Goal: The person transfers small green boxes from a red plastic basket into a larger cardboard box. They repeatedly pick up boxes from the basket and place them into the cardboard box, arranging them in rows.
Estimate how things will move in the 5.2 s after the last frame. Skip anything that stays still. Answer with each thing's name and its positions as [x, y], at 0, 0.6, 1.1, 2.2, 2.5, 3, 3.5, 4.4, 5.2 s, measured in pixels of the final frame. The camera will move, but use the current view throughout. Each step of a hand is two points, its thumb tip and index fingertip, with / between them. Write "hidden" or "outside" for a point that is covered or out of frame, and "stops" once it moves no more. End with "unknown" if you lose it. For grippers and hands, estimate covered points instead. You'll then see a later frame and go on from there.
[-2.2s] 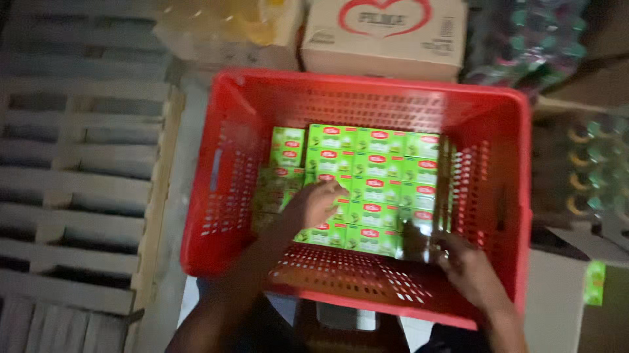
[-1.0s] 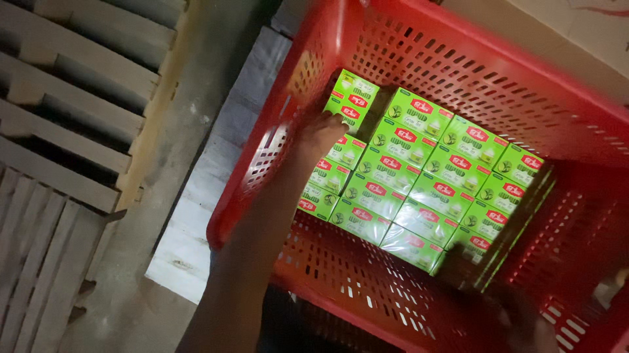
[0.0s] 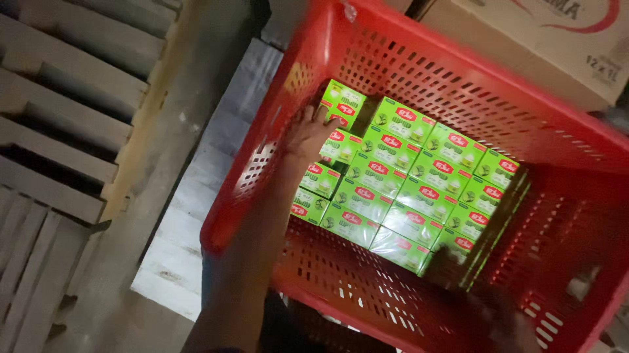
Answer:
small green tea box: [336, 146] [395, 172] outside outside outside outside outside outside outside
left hand: [318, 162]/[336, 130] [372, 189]/[390, 158] outside/[559, 346] outside outside outside outside outside outside

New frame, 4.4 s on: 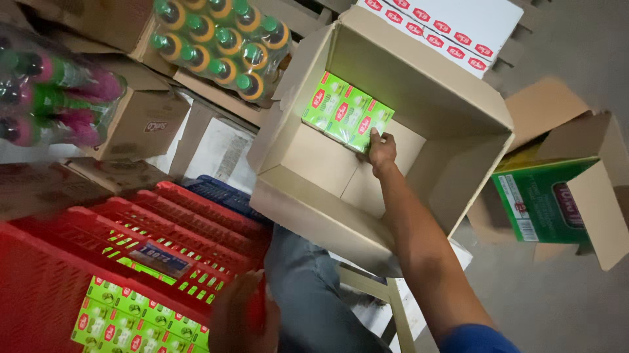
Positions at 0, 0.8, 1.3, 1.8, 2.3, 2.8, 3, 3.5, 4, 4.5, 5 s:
left hand: [270, 300]/[259, 277] [275, 312]/[268, 296] outside outside outside outside outside outside outside outside outside/[115, 342]
right hand: [375, 129]/[381, 135] [369, 136]/[372, 121] outside outside/[195, 341] [218, 329]/[218, 307] [232, 312]/[229, 294] [226, 317]/[233, 302] [230, 317]/[232, 299] [201, 352]/[202, 330] [200, 352]/[196, 326] outside/[191, 337]

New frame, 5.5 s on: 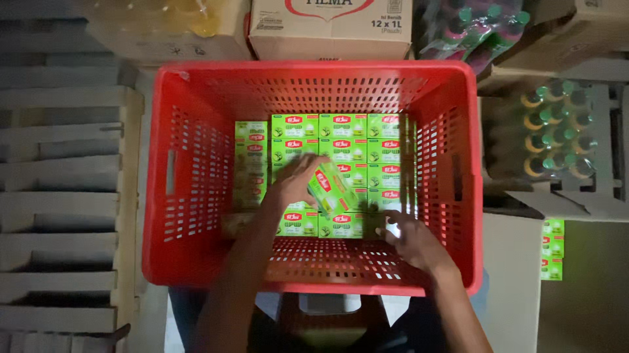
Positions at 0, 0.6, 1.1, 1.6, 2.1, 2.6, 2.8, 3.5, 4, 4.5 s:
small green tea box: [332, 189] [330, 199] [372, 202] [601, 327] outside [574, 309] [561, 305] [556, 296] [549, 291] [547, 293]
left hand: [317, 214]/[327, 163] [315, 219]/[321, 184] [352, 226]/[356, 180] [531, 334]/[567, 279] outside/[614, 326] outside outside/[583, 345] outside/[589, 344] [546, 352]/[588, 341] [540, 349]/[581, 343]
right hand: [383, 237]/[382, 219] [384, 239]/[384, 222] [421, 220]/[423, 200] outside outside/[627, 347] [562, 323]/[570, 300] [548, 307]/[540, 287] [547, 291]/[545, 282] [547, 305]/[553, 296] [548, 291]/[556, 292]

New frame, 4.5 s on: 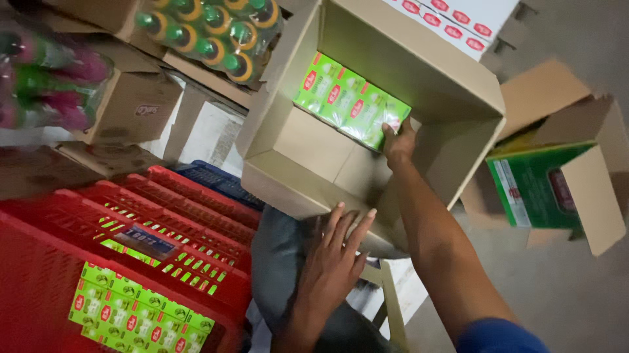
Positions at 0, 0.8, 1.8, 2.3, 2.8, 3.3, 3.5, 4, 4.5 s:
left hand: [363, 258]/[374, 218] outside outside outside outside outside outside outside outside
right hand: [385, 124]/[393, 113] [249, 158]/[249, 143] [207, 324]/[208, 301] [236, 292]/[231, 276] [211, 321]/[212, 305] [181, 352]/[181, 322] outside/[144, 341] outside outside/[230, 351]

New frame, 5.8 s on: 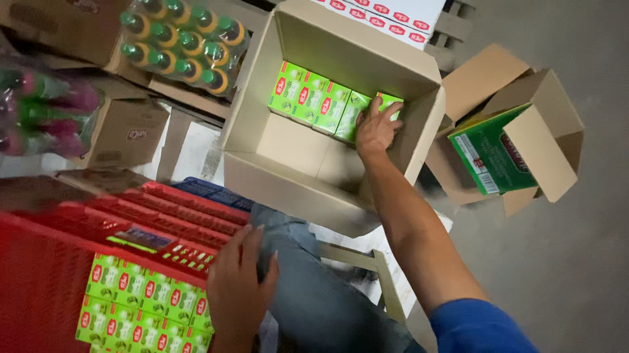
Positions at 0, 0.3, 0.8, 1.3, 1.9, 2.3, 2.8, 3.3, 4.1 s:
small green tea box: [384, 114] [382, 114] [378, 119] [377, 121] [379, 122] [380, 119] [379, 121] [380, 123] [368, 128]
left hand: [274, 259]/[262, 233] [275, 260]/[261, 233] [276, 255]/[262, 226] [275, 255]/[258, 228] [273, 254]/[258, 228] [273, 252]/[262, 228] [275, 249]/[264, 232] [279, 250]/[266, 231] [247, 292]/[245, 284]
right hand: [367, 116]/[383, 100] [366, 115]/[380, 102] [346, 125]/[379, 116] [342, 127]/[377, 118] [340, 123]/[374, 118] [373, 117]/[381, 117] [382, 133]/[368, 130] [377, 129]/[341, 124] [230, 173]/[222, 188]

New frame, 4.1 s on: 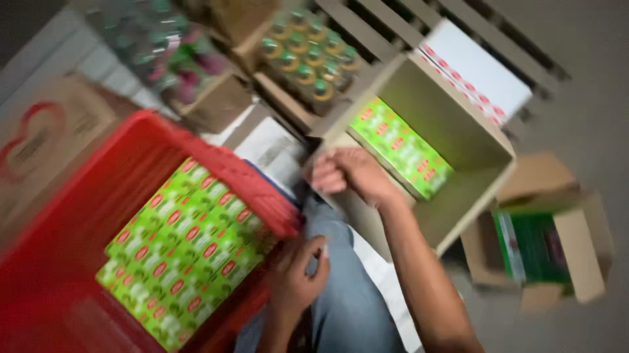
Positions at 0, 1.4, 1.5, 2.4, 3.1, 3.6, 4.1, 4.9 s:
small green tea box: [128, 241] [128, 241] [132, 242] [109, 252] [73, 285] [210, 257] [361, 222] [362, 164]
left hand: [321, 254]/[326, 245] [113, 255]/[117, 258] [114, 253]/[117, 258] [122, 270]/[96, 256] [90, 317]/[59, 315] [209, 307]/[173, 292] [348, 255]/[340, 227] [317, 226]/[320, 210]

